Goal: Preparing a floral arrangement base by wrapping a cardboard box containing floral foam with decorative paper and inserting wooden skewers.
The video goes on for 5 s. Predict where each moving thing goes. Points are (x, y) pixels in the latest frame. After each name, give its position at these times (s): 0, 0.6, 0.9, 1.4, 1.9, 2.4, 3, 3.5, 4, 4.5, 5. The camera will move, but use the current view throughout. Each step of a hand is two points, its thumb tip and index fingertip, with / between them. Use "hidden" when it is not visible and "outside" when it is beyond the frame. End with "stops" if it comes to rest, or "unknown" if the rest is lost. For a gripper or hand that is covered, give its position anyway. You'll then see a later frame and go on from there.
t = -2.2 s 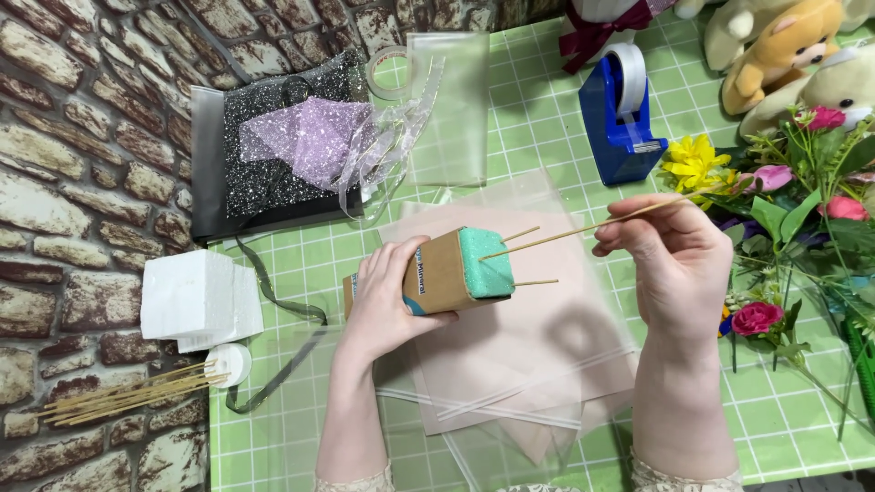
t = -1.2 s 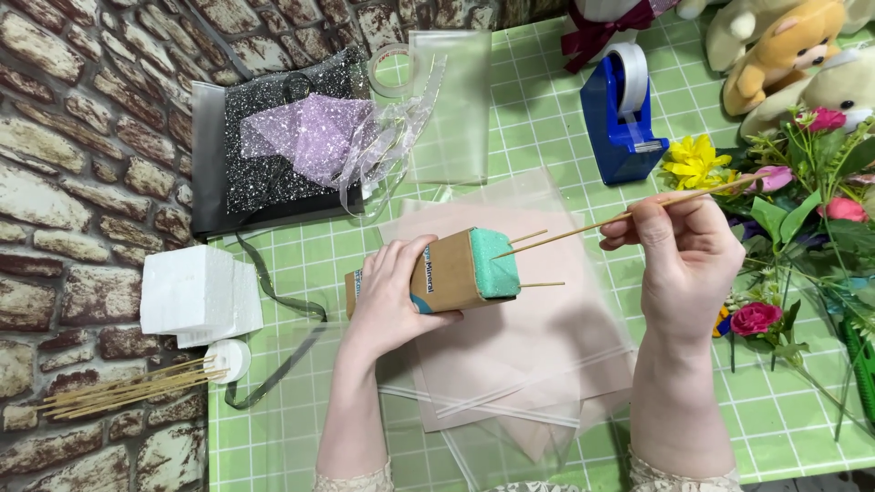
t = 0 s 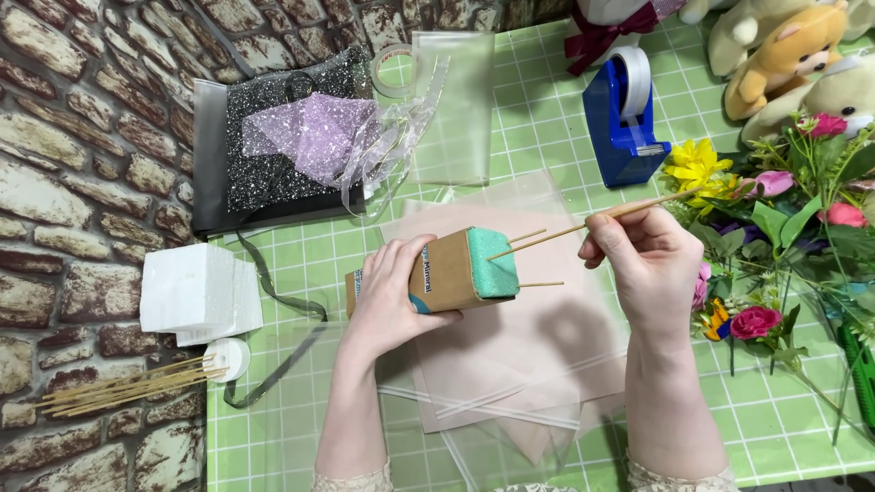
cardboard box with green floral foam: (437, 275) (441, 276) (441, 275) (443, 274) (441, 274) (442, 274) (439, 273) (437, 274) (364, 276) (471, 302) (470, 340)
wooden skewer: (596, 224) (567, 230) (551, 237) (534, 244) (531, 242) (528, 251) (520, 247) (514, 253) (326, 264) (440, 175) (507, 238)
left hand: (454, 325)/(436, 236) (459, 324)/(439, 236) (459, 324)/(439, 236) (462, 325)/(442, 237) (460, 323)/(438, 235) (459, 326)/(442, 235) (456, 325)/(438, 235) (457, 323)/(436, 235) (371, 326)/(338, 244) (448, 265)/(435, 216) (469, 344)/(473, 241)
right hand: (591, 217)/(593, 223) (551, 233)/(553, 240) (524, 242)/(529, 249) (497, 256)/(500, 263) (530, 243)/(523, 229) (520, 248)/(516, 248) (548, 235)/(542, 223) (542, 248)/(537, 241) (564, 239)/(552, 188) (494, 296)/(506, 244) (572, 237)/(556, 213)

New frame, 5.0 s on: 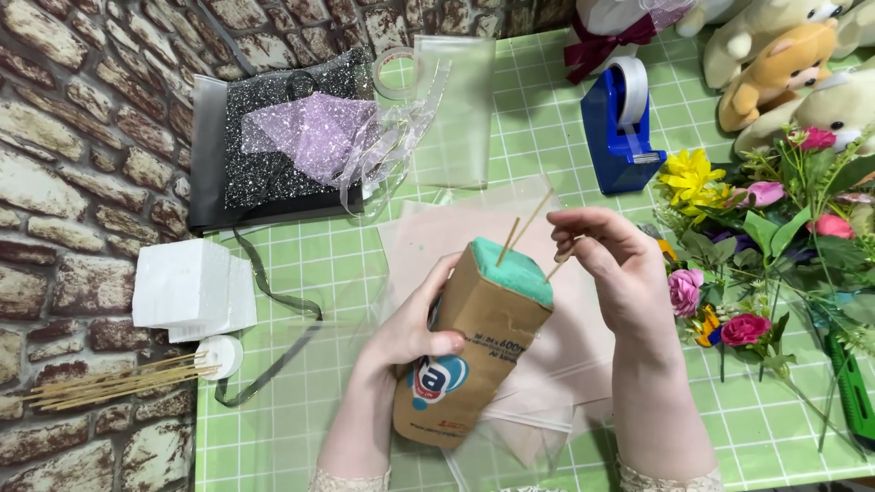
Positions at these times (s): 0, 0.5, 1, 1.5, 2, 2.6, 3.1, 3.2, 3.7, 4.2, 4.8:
cardboard box with green floral foam: (469, 342) (486, 349) (484, 343) (477, 350) (481, 360) (486, 361) (488, 362) (486, 362) (485, 362) (487, 366) (476, 356)
wooden skewer: (509, 241) (540, 267) (521, 241) (532, 252) (592, 250) (674, 219) (662, 226) (654, 228) (621, 233) (595, 241) (531, 244)
left hand: (469, 346)/(474, 244) (486, 352)/(499, 253) (482, 343)/(491, 245) (476, 348)/(490, 256) (488, 360)/(504, 281) (490, 353)/(510, 285) (490, 357)/(509, 287) (489, 356)/(508, 284) (487, 356)/(506, 283) (490, 364)/(514, 284) (478, 325)/(507, 275)
right hand: (573, 241)/(557, 217) (544, 260)/(536, 258) (578, 240)/(557, 211) (568, 246)/(564, 216) (630, 215)/(639, 206) (712, 186)/(714, 197) (681, 199)/(689, 207) (671, 201)/(681, 213) (621, 221)/(628, 226) (580, 239)/(583, 240) (546, 221)/(538, 223)

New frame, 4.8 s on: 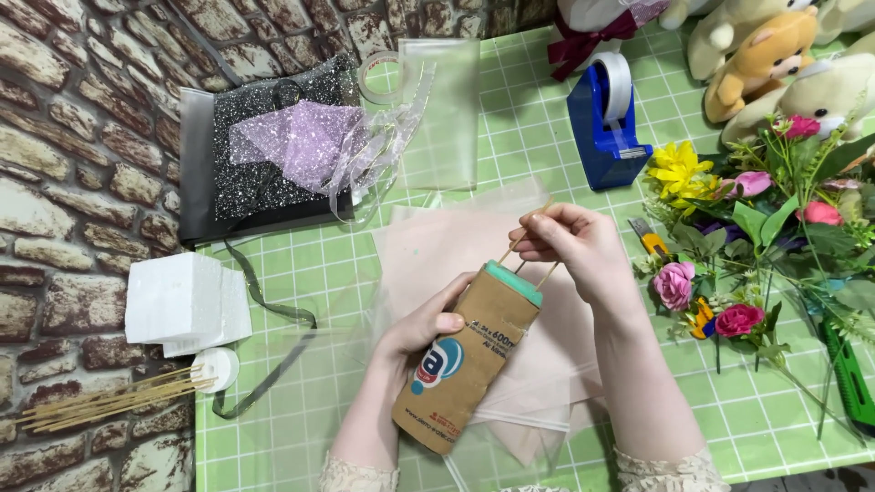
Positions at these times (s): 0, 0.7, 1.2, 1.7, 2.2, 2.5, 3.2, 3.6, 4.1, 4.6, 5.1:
cardboard box with green floral foam: (468, 357) (466, 356) (466, 360) (459, 341) (462, 350) (469, 373) (482, 358) (479, 346) (475, 380) (478, 382) (467, 299)
wooden skewer: (517, 242) (504, 248) (499, 256) (471, 232) (486, 243) (512, 267) (517, 260) (499, 246) (527, 284) (521, 291) (427, 209)
left hand: (468, 325)/(496, 274) (469, 323)/(495, 279) (468, 322)/(495, 280) (452, 319)/(474, 250) (453, 328)/(481, 251) (459, 339)/(504, 277) (475, 346)/(502, 263) (476, 346)/(473, 243) (469, 371)/(506, 281) (474, 369)/(511, 285) (443, 312)/(422, 210)
right hand: (530, 218)/(523, 220) (509, 223)/(498, 241) (500, 243)/(498, 244) (559, 206)/(537, 211) (531, 254)/(526, 243) (523, 273)/(510, 247) (527, 243)/(519, 238) (528, 269)/(525, 221) (539, 271)/(540, 255) (529, 283)/(525, 273) (551, 230)/(531, 176)

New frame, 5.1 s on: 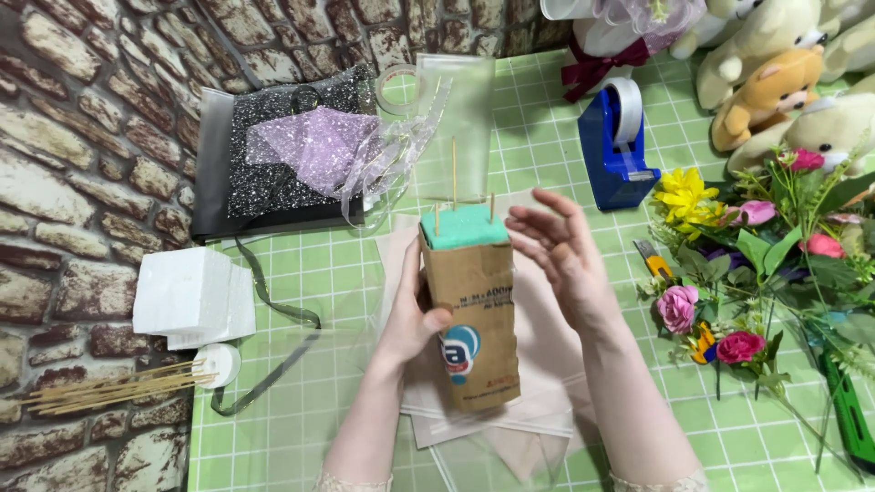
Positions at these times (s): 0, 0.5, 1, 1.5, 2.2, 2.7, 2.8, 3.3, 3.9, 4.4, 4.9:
cardboard box with green floral foam: (472, 309) (459, 278) (457, 279) (460, 280) (474, 330) (495, 291) (520, 232) (425, 278) (421, 277) (404, 279) (376, 248)
wooden skewer: (437, 219) (417, 187) (417, 193) (424, 191) (422, 260) (457, 245) (464, 242) (503, 225) (498, 227) (464, 232) (404, 177)
left hand: (449, 320)/(432, 220) (425, 272)/(415, 204) (428, 286)/(418, 207) (430, 289)/(424, 207) (415, 241)/(415, 228) (387, 230)/(434, 221) (431, 259)/(456, 230) (356, 302)/(377, 254) (353, 293)/(374, 252) (329, 301)/(359, 254) (303, 286)/(319, 244)
right hand: (559, 245)/(540, 193) (492, 292)/(478, 226) (472, 288)/(477, 213) (487, 305)/(474, 223) (512, 353)/(463, 289) (524, 323)/(497, 218) (539, 259)/(527, 206) (540, 234)/(524, 224) (523, 234)/(516, 230) (614, 208)/(589, 219) (608, 207)/(593, 218)

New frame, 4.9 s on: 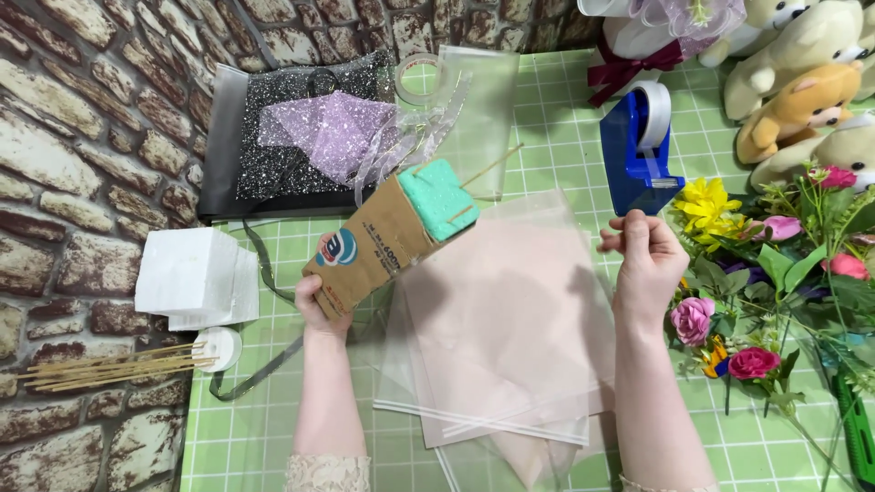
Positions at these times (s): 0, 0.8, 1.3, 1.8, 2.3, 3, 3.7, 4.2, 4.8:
cardboard box with green floral foam: (390, 239) (373, 201) (341, 189) (341, 186) (386, 194) (480, 222) (440, 256) (446, 264) (460, 325)
wooden skewer: (422, 168) (393, 89) (330, 73) (334, 72) (391, 92) (477, 122) hidden hidden (496, 213)
translucent pink wrapping sheet with white stripes: (520, 312) (497, 316) (512, 283) (486, 302) stops
translucent pink wrapping sheet with white stripes: (485, 324) (479, 335) (508, 306) (486, 315) stops
left hand: (313, 273)/(332, 232) (325, 246)/(335, 231) (305, 243)/(318, 227) (312, 262)/(325, 222) (339, 272)/(352, 219) (397, 267)/(358, 208) (442, 285)/(413, 229) (457, 281)/(406, 224) (468, 344)/(466, 235)
right hand: (634, 212)/(617, 223) (561, 283)/(567, 274) (590, 239)/(608, 230) (609, 217)/(610, 208) (527, 245)/(528, 219) (499, 274)/(535, 201) (472, 295)/(502, 211) (543, 242)/(543, 239) (554, 240)/(553, 230)

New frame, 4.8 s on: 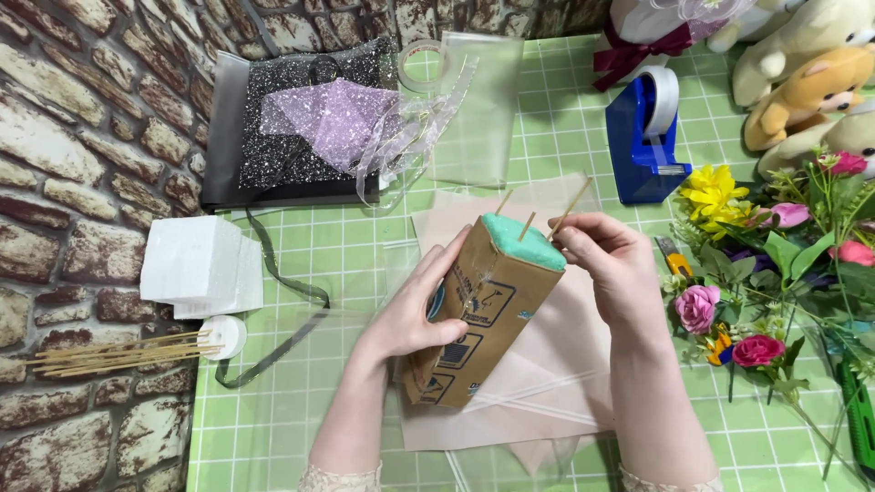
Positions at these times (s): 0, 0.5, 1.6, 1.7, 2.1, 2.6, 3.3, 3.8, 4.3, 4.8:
cardboard box with green floral foam: (477, 312) (431, 246) (403, 250) (401, 251) (382, 270) stops
translucent pink wrapping sheet with white stripes: (530, 290) (531, 289) (578, 255) (591, 272) (601, 276) (649, 254) (548, 219) (508, 257) (523, 238) (541, 229)
translucent pink wrapping sheet with white stripes: (506, 305) (506, 305) (551, 281) (570, 285) (564, 281) (518, 296) (518, 315) (503, 317) stops
left hand: (475, 334)/(474, 224) (407, 233)/(380, 207) (448, 265)/(444, 248) (444, 255)/(441, 244) (501, 325)/(494, 320) (455, 363)/(446, 333) (474, 359)/(460, 302) (479, 374)/(457, 306) stops
right hand: (563, 230)/(561, 219) (609, 241)/(616, 238) (666, 211)/(670, 207) (690, 203)/(698, 213) (684, 199)/(702, 203) (768, 212)/(781, 216) (653, 191)/(720, 163) (470, 372)/(469, 355) (482, 308)/(476, 310) (466, 328)/(471, 324)

